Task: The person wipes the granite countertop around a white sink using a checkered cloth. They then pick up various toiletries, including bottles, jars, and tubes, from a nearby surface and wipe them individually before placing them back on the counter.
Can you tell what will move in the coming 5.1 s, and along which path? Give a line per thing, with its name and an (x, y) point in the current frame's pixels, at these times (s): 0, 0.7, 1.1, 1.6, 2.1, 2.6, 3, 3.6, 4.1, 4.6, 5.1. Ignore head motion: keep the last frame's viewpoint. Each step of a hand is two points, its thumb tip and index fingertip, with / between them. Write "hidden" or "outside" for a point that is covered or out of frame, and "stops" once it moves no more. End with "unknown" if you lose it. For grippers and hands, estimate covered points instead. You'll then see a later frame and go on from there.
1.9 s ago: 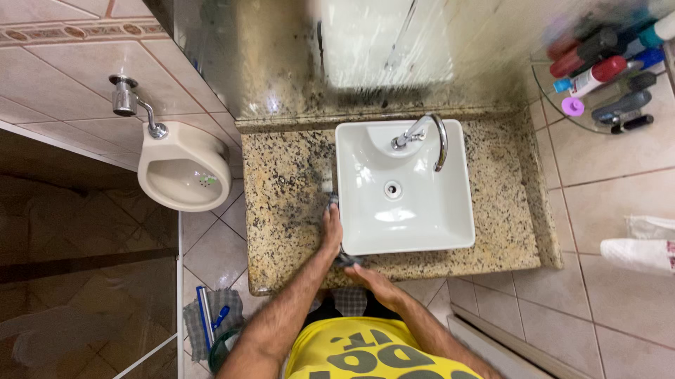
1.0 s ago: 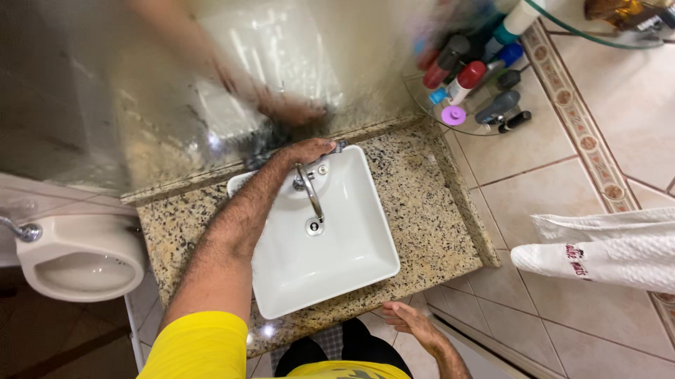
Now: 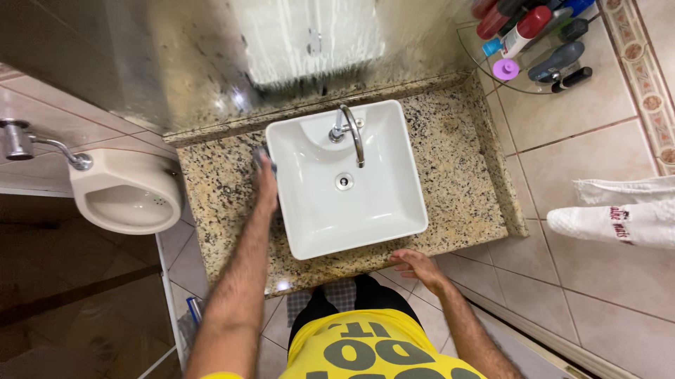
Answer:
gray checkered cloth: (263, 159) (326, 292) (357, 324) (359, 352) (321, 366) (259, 345) (217, 276) (237, 216) (244, 137) (257, 281) (203, 154)
left hand: (262, 156)/(270, 158) (312, 290)/(314, 283) (353, 350)/(359, 310) (342, 367)/(308, 312) outside/(291, 362) (214, 327)/(215, 312) (180, 279)/(184, 259) (233, 242)/(223, 218) (237, 156)/(238, 136) (247, 307)/(241, 276) (188, 171)/(182, 151)
right hand: (402, 251)/(396, 254) (349, 284)/(337, 276) (381, 335)/(386, 284) (367, 343)/(359, 324) (353, 362)/(332, 335) (270, 313)/(270, 293) (238, 266)/(247, 240) (241, 238)/(236, 218) (258, 152)/(248, 136) (263, 297)/(250, 273) (216, 175)/(197, 153)

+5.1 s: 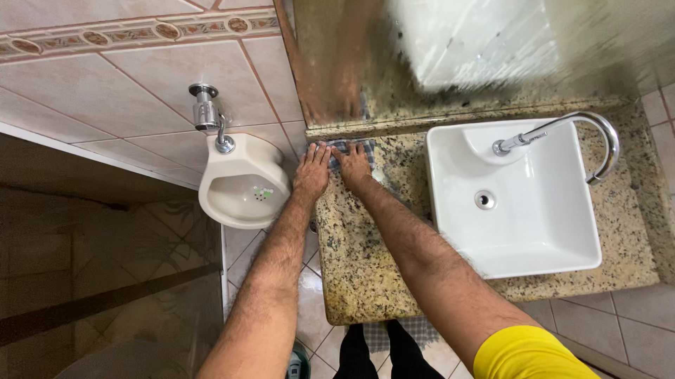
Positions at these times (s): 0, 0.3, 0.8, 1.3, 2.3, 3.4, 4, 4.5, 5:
gray checkered cloth: (346, 154) (344, 215) (414, 312) (616, 237) (610, 126) (540, 281) (638, 281) (614, 295) (413, 310)
left hand: (329, 170)/(327, 148) (335, 246)/(330, 216) (396, 368)/(397, 329) (456, 303)/(433, 279) (469, 219)/(444, 203) (459, 268)/(424, 249) (380, 331)/(362, 318) (395, 347)/(379, 331) outside/(298, 373)
right hand: (353, 179)/(335, 151) (345, 243)/(334, 217) (425, 338)/(412, 312) (609, 258)/(626, 247) (579, 128)/(602, 113) (509, 288)/(522, 274) (632, 299)/(664, 299) (593, 287)/(616, 307) (389, 294)/(409, 308)

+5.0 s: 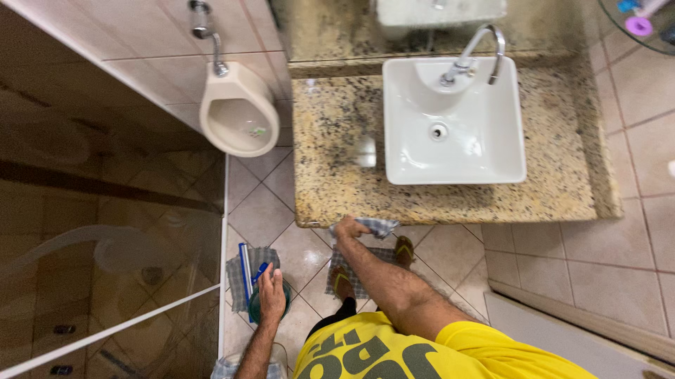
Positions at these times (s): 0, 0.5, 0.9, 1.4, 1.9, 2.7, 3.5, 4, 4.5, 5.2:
gray checkered cloth: (371, 226) (252, 249) (317, 227) (356, 195) (366, 220) (341, 349) outside outside (268, 377) (269, 371)
left hand: (277, 273)/(270, 266) (232, 269)/(246, 259) (296, 212)/(303, 200) (335, 194)/(327, 185) (357, 226)/(341, 225) (341, 375)/(338, 368) outside outside outside outside
right hand: (351, 211)/(369, 227) (263, 235)/(255, 246) (343, 243)/(335, 237) (385, 194)/(385, 188) (386, 211)/(388, 201) (335, 324)/(329, 318) (313, 366)/(311, 358) outside (246, 357)/(244, 374) (246, 358)/(250, 355)

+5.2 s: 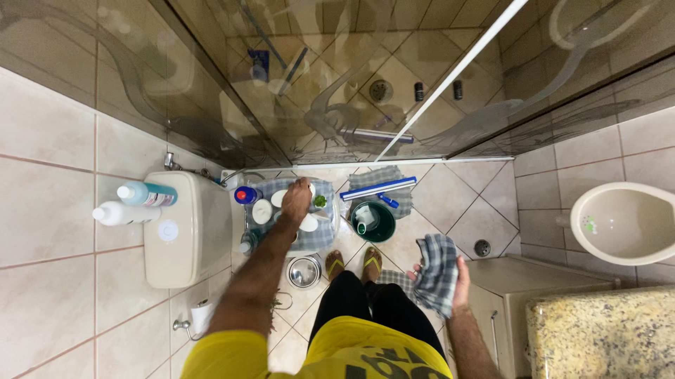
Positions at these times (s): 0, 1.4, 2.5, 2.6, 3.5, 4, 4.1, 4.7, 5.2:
gray checkered cloth: (437, 274) outside outside outside outside outside outside (545, 352) (439, 288)
white bottle with black pump: (309, 192) outside outside outside outside stops
left hand: (306, 189)/(304, 183) outside outside outside outside (640, 280)/(659, 256) (588, 255)/(596, 233) (348, 278)/(335, 268) (301, 206)/(290, 184)
right hand: (461, 256)/(432, 242) outside outside outside outside outside outside (581, 342)/(528, 313) (463, 272)/(425, 258)

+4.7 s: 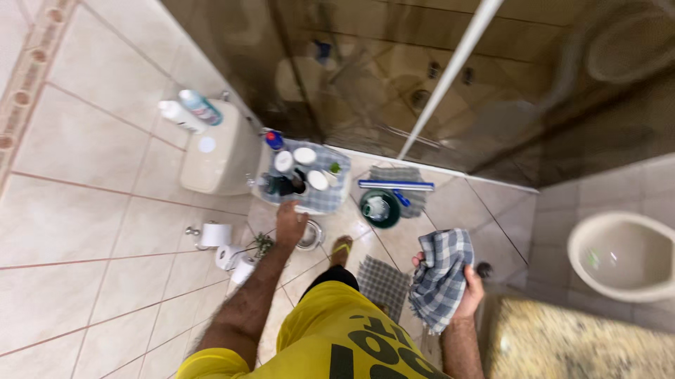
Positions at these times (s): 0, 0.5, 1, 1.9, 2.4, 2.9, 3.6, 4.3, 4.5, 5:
gray checkered cloth: (441, 276) (365, 209) (377, 207) (443, 261) outside outside outside outside outside outside
white lidded jar: (305, 157) (305, 157) (295, 145) (420, 227) outside outside (655, 351) (666, 347) stops
left hand: (307, 214)/(298, 201) (293, 159)/(288, 139) (290, 145)/(289, 127) (413, 249)/(437, 212) outside outside (656, 374)/outside (643, 359)/outside (673, 337)/outside (393, 216)/(385, 190)
right hand: (472, 266)/(437, 242) (385, 194)/(363, 187) (396, 200)/(378, 193) (456, 268)/(449, 250) outside outside outside outside outside outside/(602, 340)

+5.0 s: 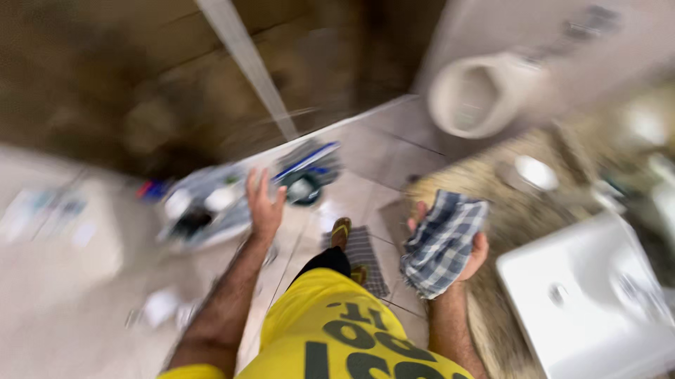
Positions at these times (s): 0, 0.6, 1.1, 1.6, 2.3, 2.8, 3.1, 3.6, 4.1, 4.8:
gray checkered cloth: (443, 242) (274, 205) (256, 180) (261, 170) (416, 219) (489, 275) (488, 273) (486, 275) (466, 260) (305, 232)
small green potted plant: (230, 180) (230, 180) hidden hidden (364, 185) (505, 224) (527, 223) (534, 233) (534, 233) hidden
left hand: (284, 189)/(266, 171) (228, 225)/(216, 218) (231, 181)/(224, 174) (220, 178)/(218, 176) (361, 194)/(371, 178) (492, 218)/(506, 216) (504, 218)/(523, 216) (494, 233)/(513, 210) (343, 216)/(340, 197) (233, 236)/(219, 230)
right hand: (483, 234)/(452, 201) (280, 185)/(264, 186) (261, 162)/(255, 164) (265, 155)/(258, 157) (398, 231)/(415, 201) (466, 277)/(497, 259) (471, 282)/(491, 256) (472, 285)/(492, 258) (458, 266)/(474, 247) (310, 239)/(302, 218)

